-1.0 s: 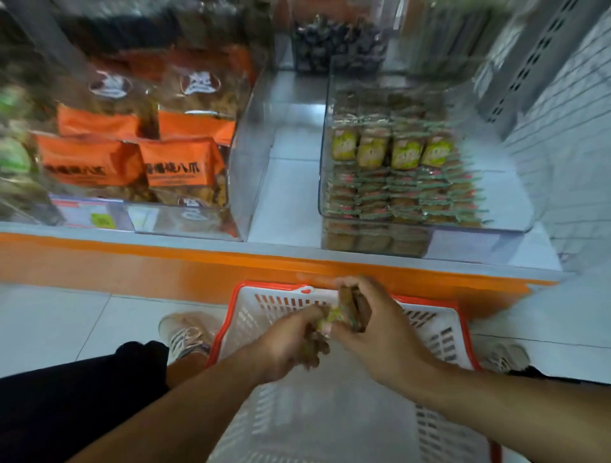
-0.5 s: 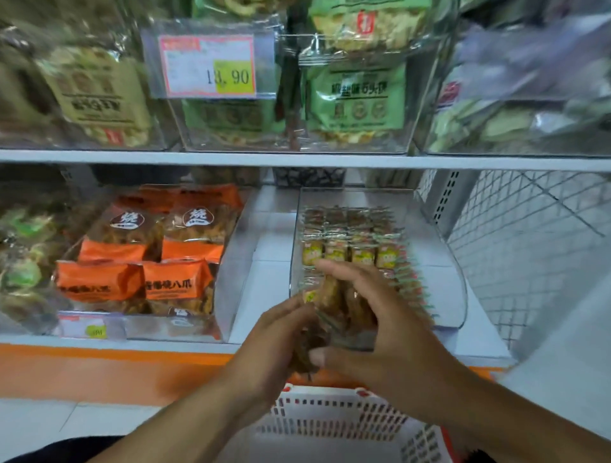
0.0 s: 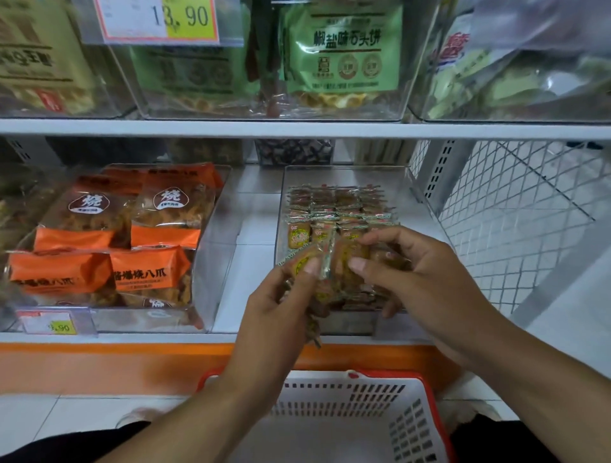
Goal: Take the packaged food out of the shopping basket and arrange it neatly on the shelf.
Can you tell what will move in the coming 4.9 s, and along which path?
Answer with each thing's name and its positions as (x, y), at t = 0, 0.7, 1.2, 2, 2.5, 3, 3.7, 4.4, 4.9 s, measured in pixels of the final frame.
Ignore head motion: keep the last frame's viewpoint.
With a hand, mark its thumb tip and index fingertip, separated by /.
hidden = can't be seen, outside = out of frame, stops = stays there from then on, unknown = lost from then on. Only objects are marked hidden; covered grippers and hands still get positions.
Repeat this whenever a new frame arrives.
small brown snack packets with yellow labels: (357, 269) (329, 281) (334, 273) (369, 260) (355, 299) (391, 242) (391, 207) (392, 197) (392, 197)
small brown snack packets with yellow labels: (305, 272) (303, 264) (301, 247) (315, 272) (324, 304) hidden hidden (368, 251) (325, 273)
left hand: (319, 261)/(325, 258) (275, 256)/(324, 274) (305, 260)/(321, 242) (316, 264)/(328, 265) (336, 279)/(345, 305) (354, 221)/(354, 248) (368, 260)/(374, 253) (363, 255)/(361, 223) (302, 205)/(350, 224)
right hand: (351, 263)/(355, 244) (324, 273)/(319, 337) (335, 274)/(320, 270) (369, 271)/(358, 219) (360, 310)/(338, 263) (386, 267)/(383, 233) (400, 215)/(398, 194) (370, 258)/(364, 236) (336, 270)/(320, 262)

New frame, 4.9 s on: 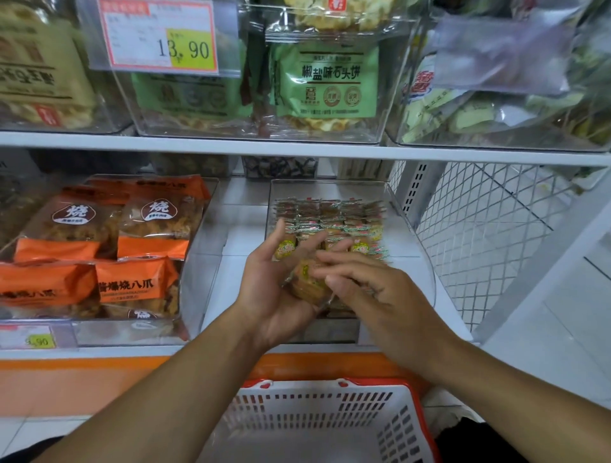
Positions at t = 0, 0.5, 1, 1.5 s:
small brown snack packets with yellow labels: (311, 282) (353, 267) (380, 235) (378, 239)
left hand: (290, 218)/(334, 236) (333, 230)/(357, 240) (355, 268)/(358, 249) (352, 272)/(345, 242)
right hand: (323, 279)/(307, 271) (356, 281)/(351, 248) (385, 230)/(380, 213) (388, 221)/(378, 222)

